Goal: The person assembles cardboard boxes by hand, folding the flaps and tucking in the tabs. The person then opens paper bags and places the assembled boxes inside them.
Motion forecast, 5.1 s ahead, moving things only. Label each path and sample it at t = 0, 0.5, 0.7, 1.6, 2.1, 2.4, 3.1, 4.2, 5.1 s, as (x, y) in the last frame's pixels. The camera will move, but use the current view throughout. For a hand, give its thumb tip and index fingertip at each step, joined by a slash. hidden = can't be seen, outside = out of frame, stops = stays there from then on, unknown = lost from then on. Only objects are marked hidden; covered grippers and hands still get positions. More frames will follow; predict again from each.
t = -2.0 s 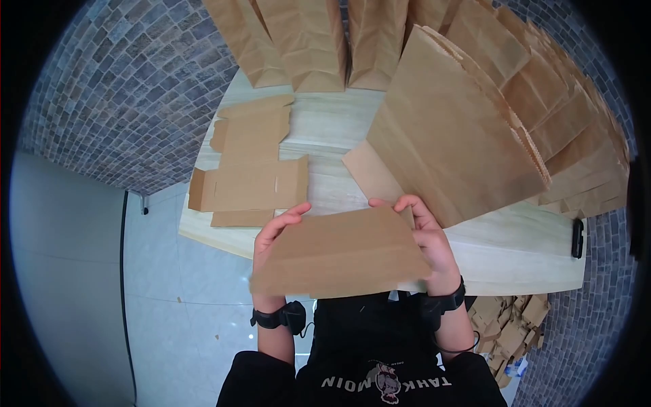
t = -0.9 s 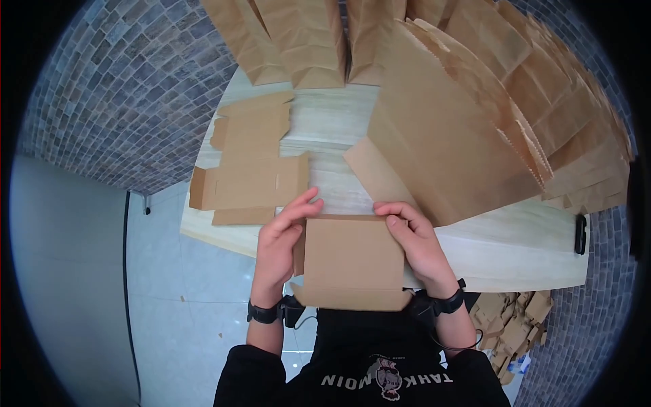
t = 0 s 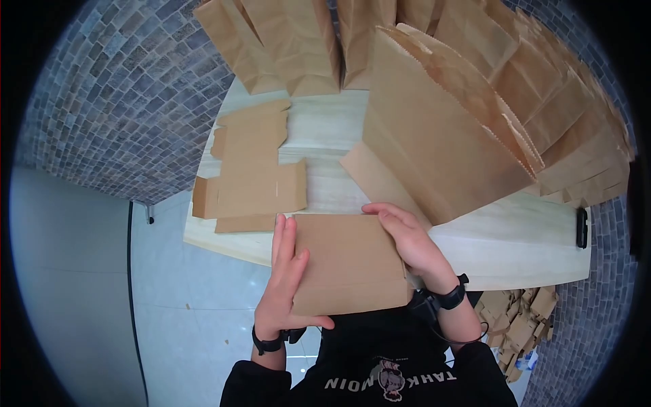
brown cardboard mailer box: (347, 263) (334, 236) (343, 224) (339, 218) (341, 217) (341, 218) (340, 216) (339, 223) (325, 261)
left hand: (339, 328)/(304, 235) (279, 231)/(283, 206) (298, 226)/(287, 196) (301, 242)/(290, 192) (299, 235)/(284, 185) (278, 223)/(291, 184) (286, 226)/(298, 211) (309, 243)/(303, 221) (265, 251)/(261, 219)
right hand: (384, 207)/(367, 209) (388, 227)/(377, 184) (377, 219)/(382, 180) (382, 221)/(386, 176) (390, 214)/(390, 174) (388, 214)/(394, 168) (385, 217)/(380, 182) (392, 221)/(374, 202) (390, 298)/(408, 271)

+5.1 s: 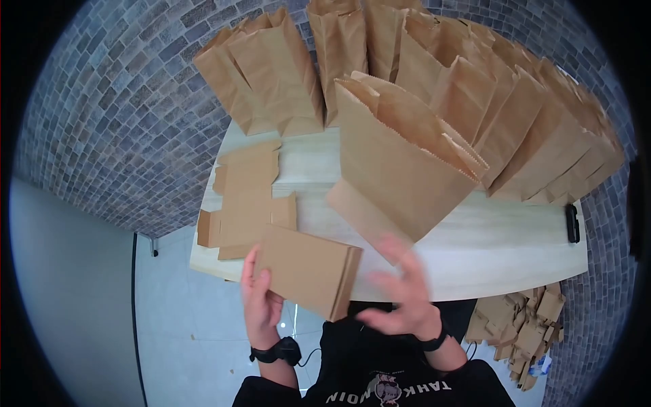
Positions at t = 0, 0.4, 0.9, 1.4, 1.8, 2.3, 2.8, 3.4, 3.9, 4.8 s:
brown cardboard mailer box: (306, 272) (244, 190) (340, 151) (353, 143) stops
brown cardboard mailer box: (247, 203) (247, 203) (247, 203) (247, 203) (249, 217) (297, 243) (315, 234) (335, 258) (341, 273) (346, 266)
brown paper bag: (402, 165) (405, 177) (499, 227) (496, 242) (478, 268) stops
left hand: (259, 268)/(257, 243) (220, 210)/(208, 197) (304, 164)/(295, 155) (194, 198)/(187, 197) (208, 230)/(203, 233) (265, 266)/(257, 250) (289, 269)/(278, 235) (287, 251)/(283, 238) (290, 257)/(299, 249) (326, 312)/(320, 261)
right hand: (365, 303)/(372, 274) (442, 230)/(444, 217) (533, 224)/(537, 210) (514, 277)/(519, 266) (368, 304)/(365, 298) (359, 239)/(354, 228) (363, 255)/(356, 216) (381, 247)/(375, 218) (380, 246)/(374, 234) (375, 225)/(351, 224)

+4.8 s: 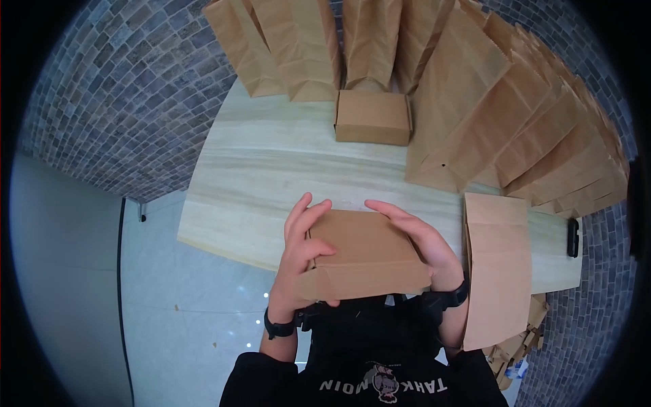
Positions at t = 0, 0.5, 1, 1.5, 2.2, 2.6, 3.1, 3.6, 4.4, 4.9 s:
brown cardboard mailer box: (364, 254) (347, 226) (361, 219) (360, 208) (359, 205) (363, 202) (350, 212) (300, 205) (300, 216) (212, 368)
brown paper bag: (497, 269) (497, 269) (497, 269) (497, 269) (497, 269) (497, 269) (497, 269) (497, 269) (503, 268) (405, 366)
left hand: (343, 309)/(338, 248) (307, 221)/(308, 203) (322, 221)/(299, 186) (314, 211)/(298, 174) (306, 204)/(316, 180) (298, 195)/(315, 183) (314, 227)/(304, 195) (253, 224)/(276, 207) (259, 236)/(273, 221) (183, 365)/(153, 323)
right hand: (398, 211)/(370, 207) (381, 232)/(388, 181) (402, 208)/(407, 174) (407, 204)/(410, 169) (404, 209)/(402, 171) (408, 201)/(395, 184) (412, 209)/(413, 182) (439, 363)/(437, 351) (497, 320)/(499, 299) (446, 346)/(444, 331)

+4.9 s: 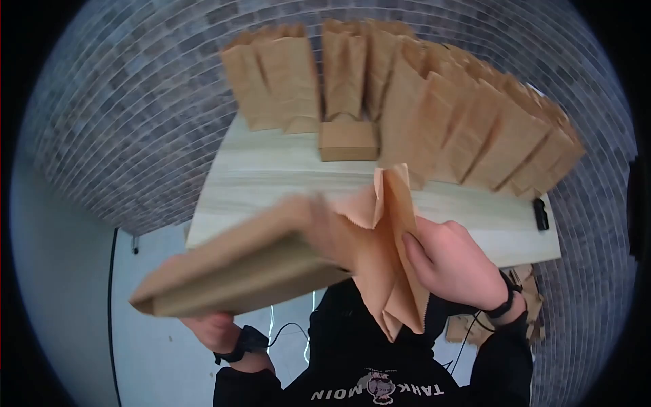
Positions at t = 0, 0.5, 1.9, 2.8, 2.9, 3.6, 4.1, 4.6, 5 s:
brown cardboard mailer box: (348, 140) (348, 140) (348, 140) (348, 140) (348, 140) (322, 108) (254, 37) (365, 134) (415, 146)
brown cardboard mailer box: (249, 263) (236, 265) (272, 180) (401, 210) stops
brown paper bag: (384, 249) (292, 236) (264, 220) (391, 178) (408, 181) (406, 187) (387, 162) (398, 187) (400, 190)
left hand: (210, 296)/(185, 266) (243, 285)/(221, 251) (275, 193)/(270, 144) (309, 6)/(328, 7) (290, 45)/(295, 47) (336, 162)/(347, 134) (186, 65)/(250, 29) (438, 89)/(366, 98) (410, 161)/(399, 125)
right hand: (412, 243)/(409, 237) (286, 278)/(258, 231) (337, 208)/(320, 156) (457, 115)/(428, 103) (469, 128)/(442, 115) (468, 133)/(439, 114) (445, 133)/(415, 104) (454, 133)/(427, 105) (460, 154)/(435, 122)

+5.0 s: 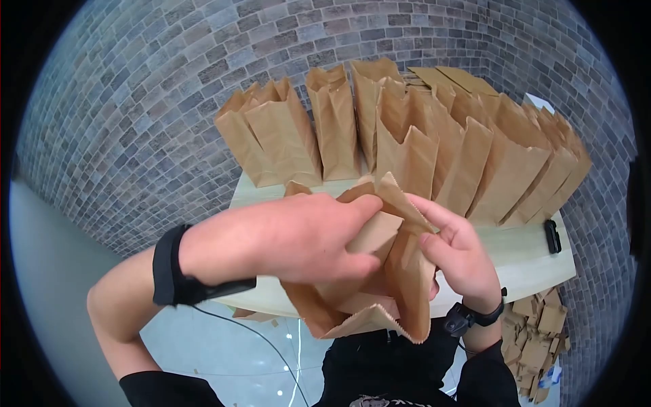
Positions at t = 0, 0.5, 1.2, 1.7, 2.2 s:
brown cardboard mailer box: (368, 244) (370, 254) (362, 278) (309, 231) (229, 188)
brown cardboard mailer box: (370, 304) (370, 304) (370, 304) (298, 255) hidden
brown paper bag: (371, 270) (358, 266) (357, 285) (284, 226) (222, 191)
left hand: (358, 266)/(359, 217) (352, 275)/(352, 248) (329, 378)/(339, 325) (228, 272)/(229, 264) (191, 222)/(191, 209)
right hand: (423, 238)/(402, 201) (425, 251)/(406, 207) (435, 266)/(425, 216) (340, 224)/(342, 176) (253, 145)/(255, 144)

